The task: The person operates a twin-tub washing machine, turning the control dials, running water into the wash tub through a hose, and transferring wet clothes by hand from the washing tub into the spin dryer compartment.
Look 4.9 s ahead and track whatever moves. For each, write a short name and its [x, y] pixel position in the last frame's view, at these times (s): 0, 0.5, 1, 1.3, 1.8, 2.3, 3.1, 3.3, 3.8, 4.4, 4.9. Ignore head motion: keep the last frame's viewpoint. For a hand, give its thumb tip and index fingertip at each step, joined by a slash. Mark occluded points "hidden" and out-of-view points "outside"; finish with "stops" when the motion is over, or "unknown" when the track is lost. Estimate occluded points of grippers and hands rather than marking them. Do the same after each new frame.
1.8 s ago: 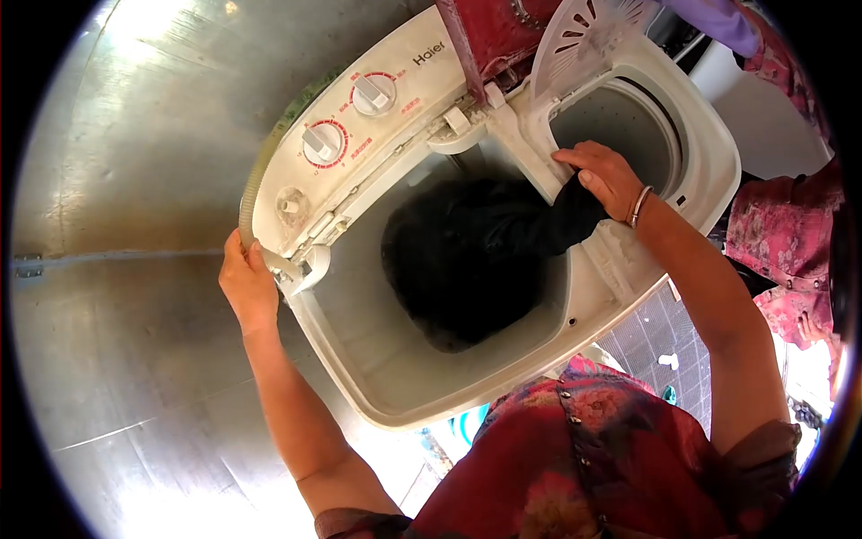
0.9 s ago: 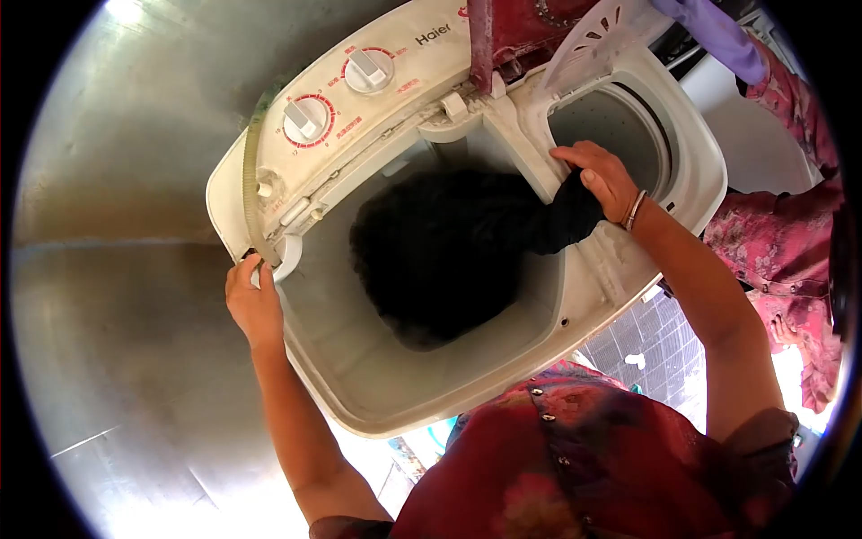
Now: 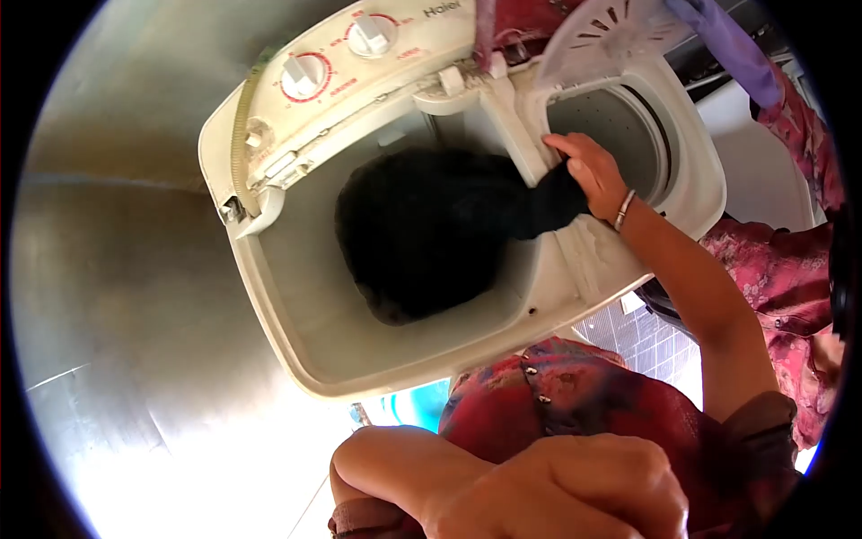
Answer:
tangle of wet black clothes: [492, 216] [509, 211] [494, 218] [470, 216] [472, 210] [489, 207] [486, 207] [486, 207] [482, 203] stops
left hand: outside [706, 431]/[718, 427] [366, 356]/[374, 350] [366, 360]/[371, 350] [344, 247]/[331, 232] [311, 74]/[282, 75] [305, 100]/[288, 72] [304, 99]/[287, 73] [298, 90]/[287, 72] [302, 80]/[290, 72] [304, 80]/[291, 73]

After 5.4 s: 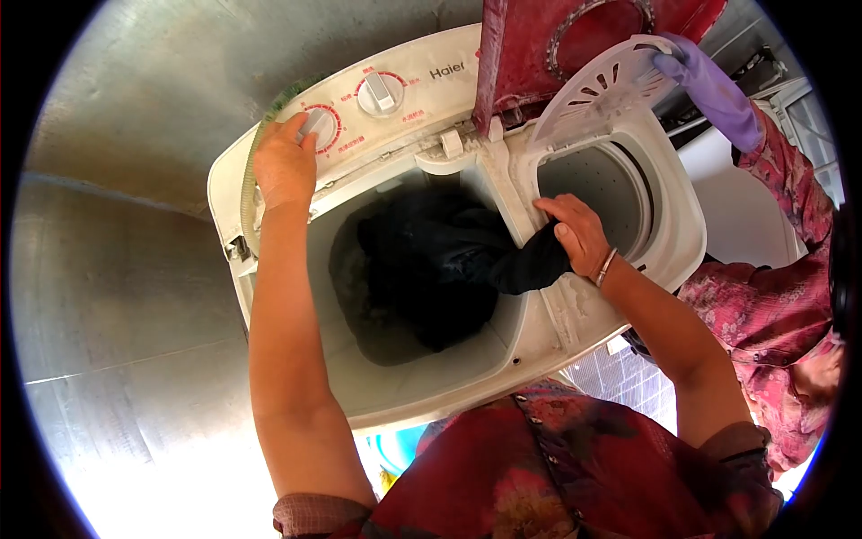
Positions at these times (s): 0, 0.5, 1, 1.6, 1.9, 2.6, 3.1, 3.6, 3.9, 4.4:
tangle of wet black clothes: [471, 259] [473, 261] [473, 263] [467, 272] [449, 311] [452, 292] [408, 329] [635, 225] [540, 259] [545, 270]
left hand: [312, 136]/[303, 119] [308, 138]/[303, 117] [330, 173]/[328, 148] [435, 339]/[438, 311] [400, 328]/[402, 311] [440, 354]/[429, 313] [398, 336]/[379, 294] [616, 249]/[586, 225] [613, 247]/[604, 212] [319, 119]/[298, 136]
right hand: [557, 229]/[544, 206] [560, 226]/[542, 203] [557, 230]/[544, 207] [557, 228]/[546, 212] [524, 262]/[546, 243] [523, 263]/[554, 230] [497, 364]/[539, 337] [799, 189]/[803, 174] [619, 244]/[621, 205] [588, 242]/[597, 194]

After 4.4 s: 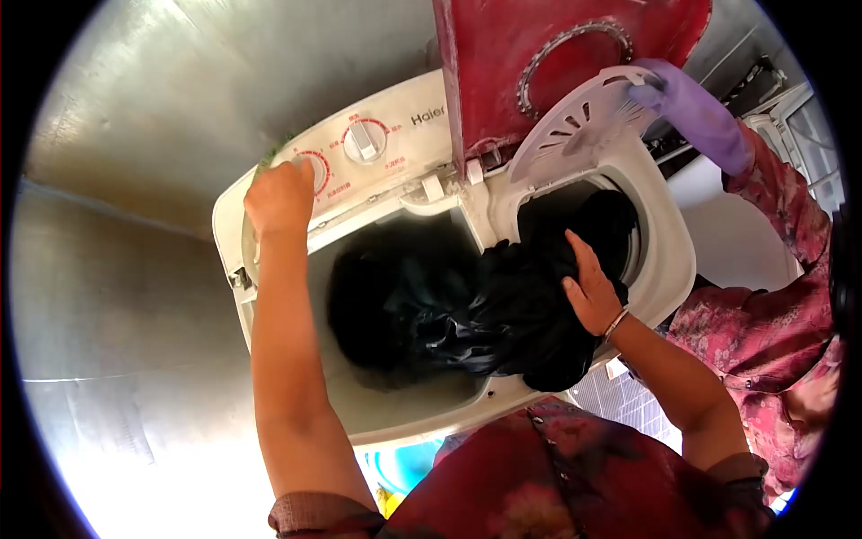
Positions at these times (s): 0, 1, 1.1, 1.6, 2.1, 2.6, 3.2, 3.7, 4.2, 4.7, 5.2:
tangle of wet black clothes: [519, 307] [452, 340] [494, 319] [421, 421] [501, 290] [450, 312] [536, 287] [526, 288] [483, 307] [449, 319] [401, 325]
left hand: [310, 166]/[292, 181] [376, 361]/[377, 337] [376, 364]/[377, 341] [714, 264]/[706, 173] [408, 325]/[399, 287] [407, 342]/[400, 338] [438, 311]/[443, 283] [435, 323]/[448, 313] [349, 367]/[350, 364] [351, 404]/[361, 396] [353, 407]/[364, 399]
right hand: [562, 280]/[572, 232] [498, 353]/[484, 298] [460, 381]/[426, 327] [650, 273]/[675, 217] [609, 308]/[616, 263] [492, 321]/[485, 317] [636, 277]/[641, 265] [469, 381]/[451, 364] [605, 304]/[614, 297] [530, 315]/[531, 308] [434, 339]/[434, 333]

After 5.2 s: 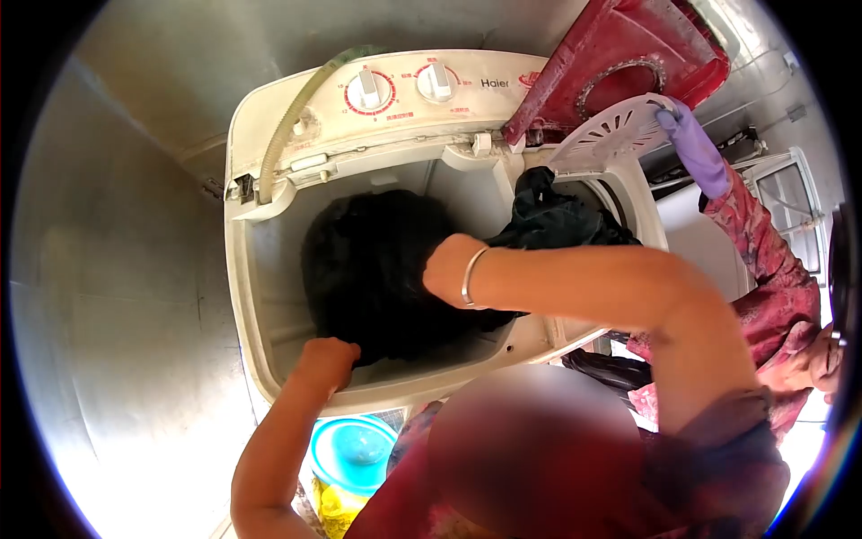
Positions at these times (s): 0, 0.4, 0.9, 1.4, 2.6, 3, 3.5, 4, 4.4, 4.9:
tangle of wet black clothes: [424, 269] [578, 233] [520, 248] [483, 262] [614, 232] [632, 190] [540, 226] [486, 251] [460, 248] [493, 239]
dark teal garment: hidden hidden hidden hidden hidden hidden hidden [354, 240] [280, 251] [280, 275]
left hand: [341, 365]/[352, 357] [429, 313]/[418, 276] [437, 298]/[448, 269] [345, 315]/[354, 305] [504, 266]/[503, 215] [603, 191]/[616, 179] [447, 245]/[448, 221] [356, 269]/[364, 260] [246, 246]/[248, 230] [243, 295]/[248, 278]
right hand: [462, 285]/[459, 281] [682, 217]/[676, 199] [564, 290]/[562, 260] [518, 288]/[518, 264] [743, 248]/[719, 205] [676, 222]/[677, 186] [610, 253]/[611, 214] [448, 276]/[435, 260] [543, 237]/[531, 212] [601, 229]/[591, 200]

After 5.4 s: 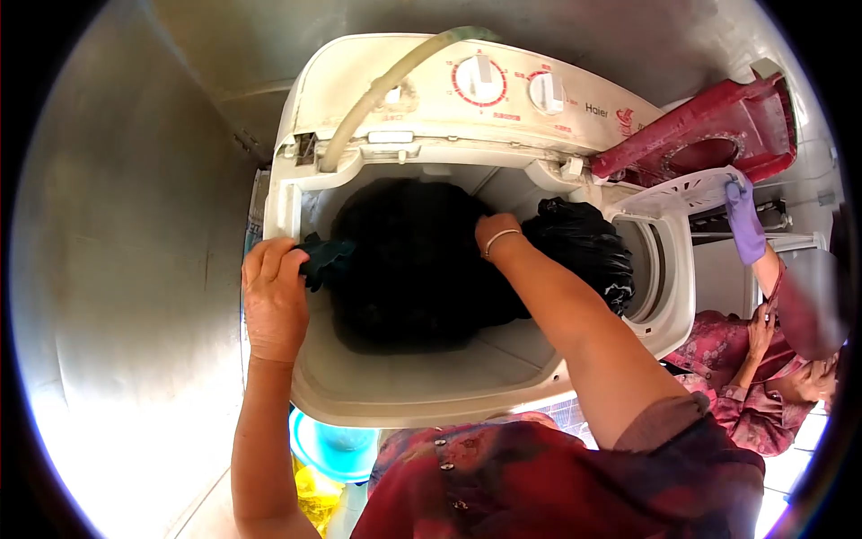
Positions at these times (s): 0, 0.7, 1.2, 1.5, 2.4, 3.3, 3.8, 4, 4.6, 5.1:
tangle of wet black clothes: [532, 256] [566, 256] [545, 247] [549, 260] [556, 280] [524, 320] [587, 299] [582, 295] [576, 293] [574, 283]
dark teal garment: [323, 260] [339, 272] [331, 269] [320, 270] [347, 264] [326, 271] [348, 268] [389, 271] hidden hidden
left hand: [295, 275]/[301, 257] [302, 283]/[306, 264] [303, 280]/[306, 265] [300, 270]/[300, 265] [305, 277]/[314, 260] [299, 276]/[305, 268] [306, 281]/[313, 263] [383, 292]/[385, 271] [524, 245]/[530, 232] [490, 246]/[490, 236]
right hand: [484, 246]/[484, 228] [709, 279]/[709, 263] [492, 286]/[482, 239] [502, 293]/[503, 281] [641, 278]/[636, 248] [539, 318]/[534, 299] [635, 293]/[618, 280] [630, 288]/[613, 274] [626, 301]/[620, 276] [645, 257]/[634, 248]

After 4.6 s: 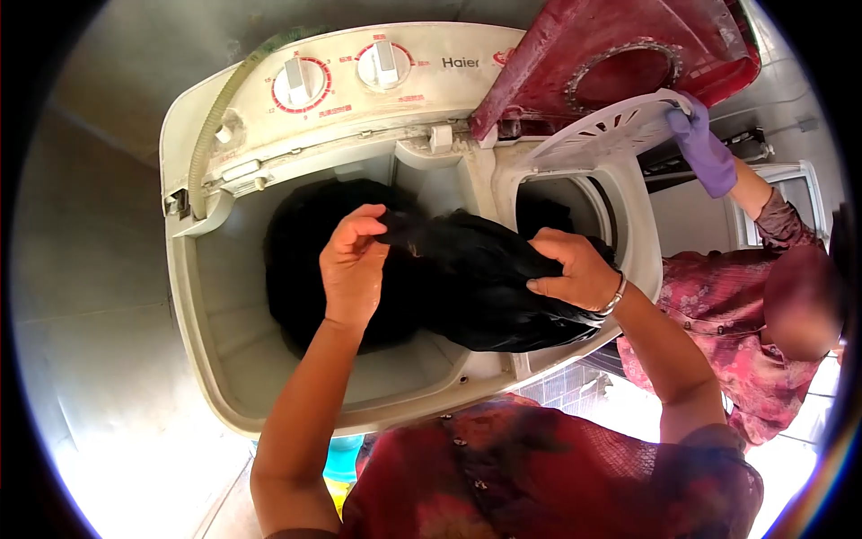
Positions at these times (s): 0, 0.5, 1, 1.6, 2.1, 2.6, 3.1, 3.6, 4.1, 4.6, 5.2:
tangle of wet black clothes: [478, 280] [466, 274] [401, 300] [401, 299] [267, 302] [233, 324] [198, 313] [223, 328] [451, 285] [480, 316] [509, 265]
left hand: [388, 243]/[384, 230] [322, 263]/[320, 253] [298, 298]/[311, 289] [290, 304]/[294, 285] [176, 302]/[172, 290] [150, 315]/[147, 308] [127, 319]/[126, 312] [165, 353]/[159, 344] [227, 354]/[226, 350] [230, 357]/[230, 357] [220, 355]/[218, 356]
right hand: [533, 285]/[522, 256] [556, 226]/[546, 214] [453, 280]/[443, 248] [444, 242]/[435, 250] [260, 216]/[276, 215] [170, 293]/[183, 286] [174, 258]/[190, 266] [261, 272]/[276, 269] [453, 254]/[434, 226] [518, 326]/[514, 305] [615, 243]/[622, 237]

